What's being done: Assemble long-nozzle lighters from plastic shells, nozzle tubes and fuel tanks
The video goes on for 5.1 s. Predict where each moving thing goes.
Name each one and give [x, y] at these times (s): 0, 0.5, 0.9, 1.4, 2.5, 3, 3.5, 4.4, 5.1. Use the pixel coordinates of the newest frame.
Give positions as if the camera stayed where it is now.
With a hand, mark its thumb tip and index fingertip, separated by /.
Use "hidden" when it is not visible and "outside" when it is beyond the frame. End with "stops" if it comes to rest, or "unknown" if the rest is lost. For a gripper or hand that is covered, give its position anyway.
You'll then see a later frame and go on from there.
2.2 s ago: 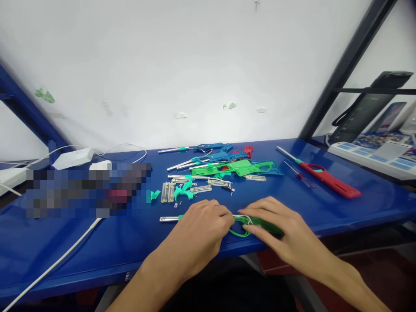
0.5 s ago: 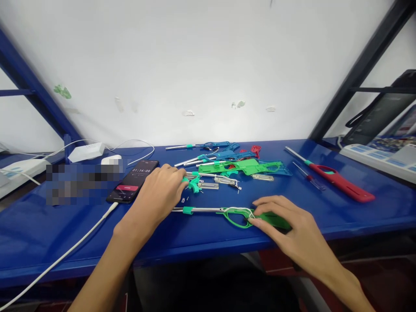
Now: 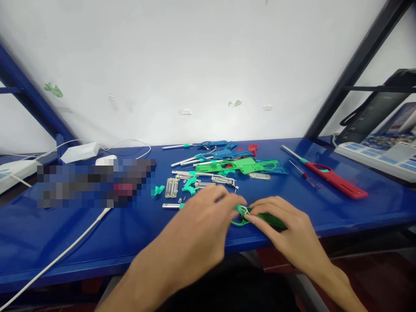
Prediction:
teal plastic trigger: [240, 210] [242, 215] [239, 210] [234, 203] [234, 210] [238, 210] [240, 210] [242, 211] [243, 212]
left hand: [228, 207]/[241, 206] [235, 217]/[245, 224] [231, 215]/[246, 217] [232, 205]/[248, 195] [224, 204]/[233, 207] [229, 206]/[234, 210] [230, 205]/[233, 209] [230, 205]/[235, 211] [226, 206]/[235, 211]
right hand: [251, 217]/[252, 219] [252, 216]/[251, 219] [250, 216]/[250, 217] [252, 213]/[253, 212] [253, 211]/[248, 208] [256, 206]/[253, 209] [257, 206]/[255, 208] [255, 210]/[253, 211] [254, 209]/[253, 211]

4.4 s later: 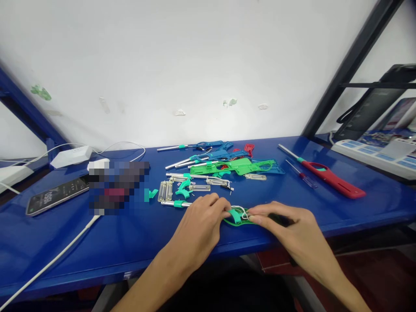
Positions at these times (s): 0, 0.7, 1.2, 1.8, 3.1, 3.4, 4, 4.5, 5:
left hand: [225, 210]/[230, 216] [221, 210]/[230, 216] [229, 209]/[234, 210] [219, 207]/[233, 208] [234, 224]/[236, 218] [212, 208]/[218, 206] [208, 213]/[218, 221] [214, 211]/[217, 209] [145, 181]/[147, 183]
right hand: [249, 215]/[248, 215] [249, 214]/[248, 215] [250, 215]/[249, 218] [251, 216]/[249, 220] [260, 235]/[249, 219] [262, 234]/[249, 220] [265, 226]/[252, 221] [222, 178]/[223, 180] [201, 185]/[198, 178]

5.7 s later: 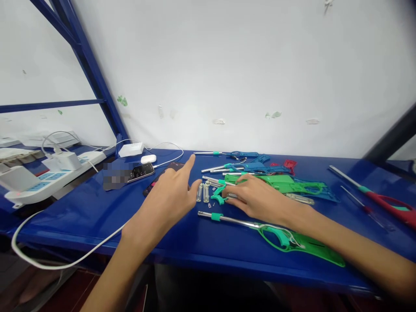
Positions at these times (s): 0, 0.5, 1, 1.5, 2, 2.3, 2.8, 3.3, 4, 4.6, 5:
teal plastic trigger: [218, 198] [223, 189] [268, 199] [282, 208] stops
green plastic half shell: [261, 179] [261, 179] [261, 179] [261, 179] [261, 179] [261, 179] [261, 179] [261, 179] [261, 179] [246, 177] [242, 177]
left hand: [200, 180]/[193, 155] [207, 180]/[212, 173] [221, 196]/[219, 203] [255, 216]/[259, 220] [245, 209]/[256, 210] [201, 186]/[205, 192] [216, 190]/[216, 186] [218, 190]/[216, 192] [209, 192]/[211, 195] [192, 180]/[192, 179] [186, 182]/[186, 179]
right hand: [228, 199]/[228, 200] [231, 192]/[233, 197] [280, 206]/[276, 206] [352, 209]/[345, 210] [360, 211]/[353, 211] [355, 213]/[351, 214] [347, 216]/[344, 215] [346, 215]/[343, 214] [268, 199]/[263, 196] [226, 184]/[227, 179] [234, 181]/[234, 179]

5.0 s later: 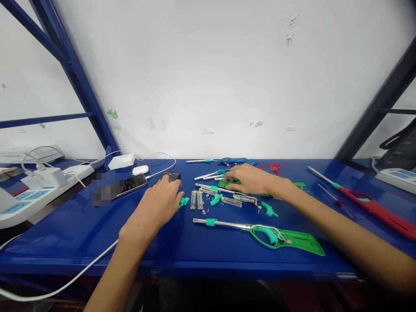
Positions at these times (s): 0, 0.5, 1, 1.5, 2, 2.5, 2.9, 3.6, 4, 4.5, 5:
clear plastic fuel tank: hidden hidden hidden [282, 197] [289, 198] [300, 201] [301, 201] [304, 203] [304, 204] [298, 213] [267, 238]
green plastic half shell: [233, 183] [238, 180] [242, 179] stops
left hand: [180, 191]/[179, 189] [195, 191]/[195, 190] [269, 239]/[266, 221] [227, 203]/[230, 200] [203, 203]/[207, 208] [201, 204]/[207, 214] [202, 202]/[204, 210] [211, 205]/[212, 208] [208, 202]/[211, 207] [234, 201]/[235, 205] [257, 208]/[257, 211]
right hand: [226, 188]/[226, 185] [227, 183]/[224, 176] [265, 188]/[261, 190] [285, 198]/[284, 197] [300, 202]/[291, 200] [307, 205]/[300, 203] [310, 204]/[301, 203] [310, 206]/[303, 204] [310, 205]/[303, 202] [304, 219]/[297, 216] [270, 242]/[263, 242]

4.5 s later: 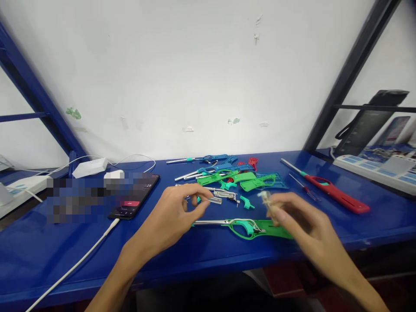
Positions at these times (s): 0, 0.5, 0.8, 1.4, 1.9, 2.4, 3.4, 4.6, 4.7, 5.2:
clear plastic fuel tank: [269, 205] [241, 233] [242, 230] [243, 229] [247, 231] [252, 229] [263, 232] [279, 242] [281, 243] [278, 243]
left hand: [210, 201]/[212, 204] [230, 205]/[230, 209] [237, 206]/[234, 214] [240, 209]/[237, 218] [245, 213]/[236, 220] [251, 216]/[240, 226] [260, 224]/[254, 233] [268, 237]/[271, 255] [271, 240]/[274, 258] [264, 240]/[270, 258]
right hand: [273, 210]/[269, 208] [243, 237]/[239, 237] [245, 237]/[240, 236] [248, 236]/[241, 234] [252, 235]/[242, 232] [256, 226]/[249, 237] [266, 219]/[262, 238] [286, 218]/[281, 244] [290, 219]/[282, 244] [286, 218]/[278, 243]

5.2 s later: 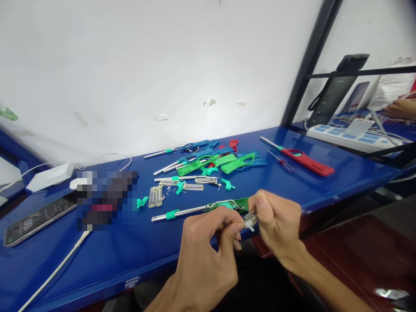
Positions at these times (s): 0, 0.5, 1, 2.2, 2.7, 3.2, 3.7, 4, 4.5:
clear plastic fuel tank: [252, 218] [259, 190] [272, 196] [273, 209] [277, 215] [276, 215] [270, 210] [252, 187] [237, 189]
left hand: [239, 218]/[245, 235] [212, 198]/[222, 196] [232, 214]/[234, 201] [233, 221]/[235, 209] [233, 220]/[234, 209] [232, 222]/[234, 210] [233, 223]/[234, 212] [233, 221]/[233, 211] [234, 224]/[234, 214]
right hand: [258, 194]/[254, 218] [260, 179]/[265, 196] [251, 191]/[256, 202] [277, 197]/[270, 214] [268, 206]/[246, 221] [269, 204]/[266, 224] [270, 197]/[261, 214] [241, 206]/[247, 196] [231, 210]/[239, 201]

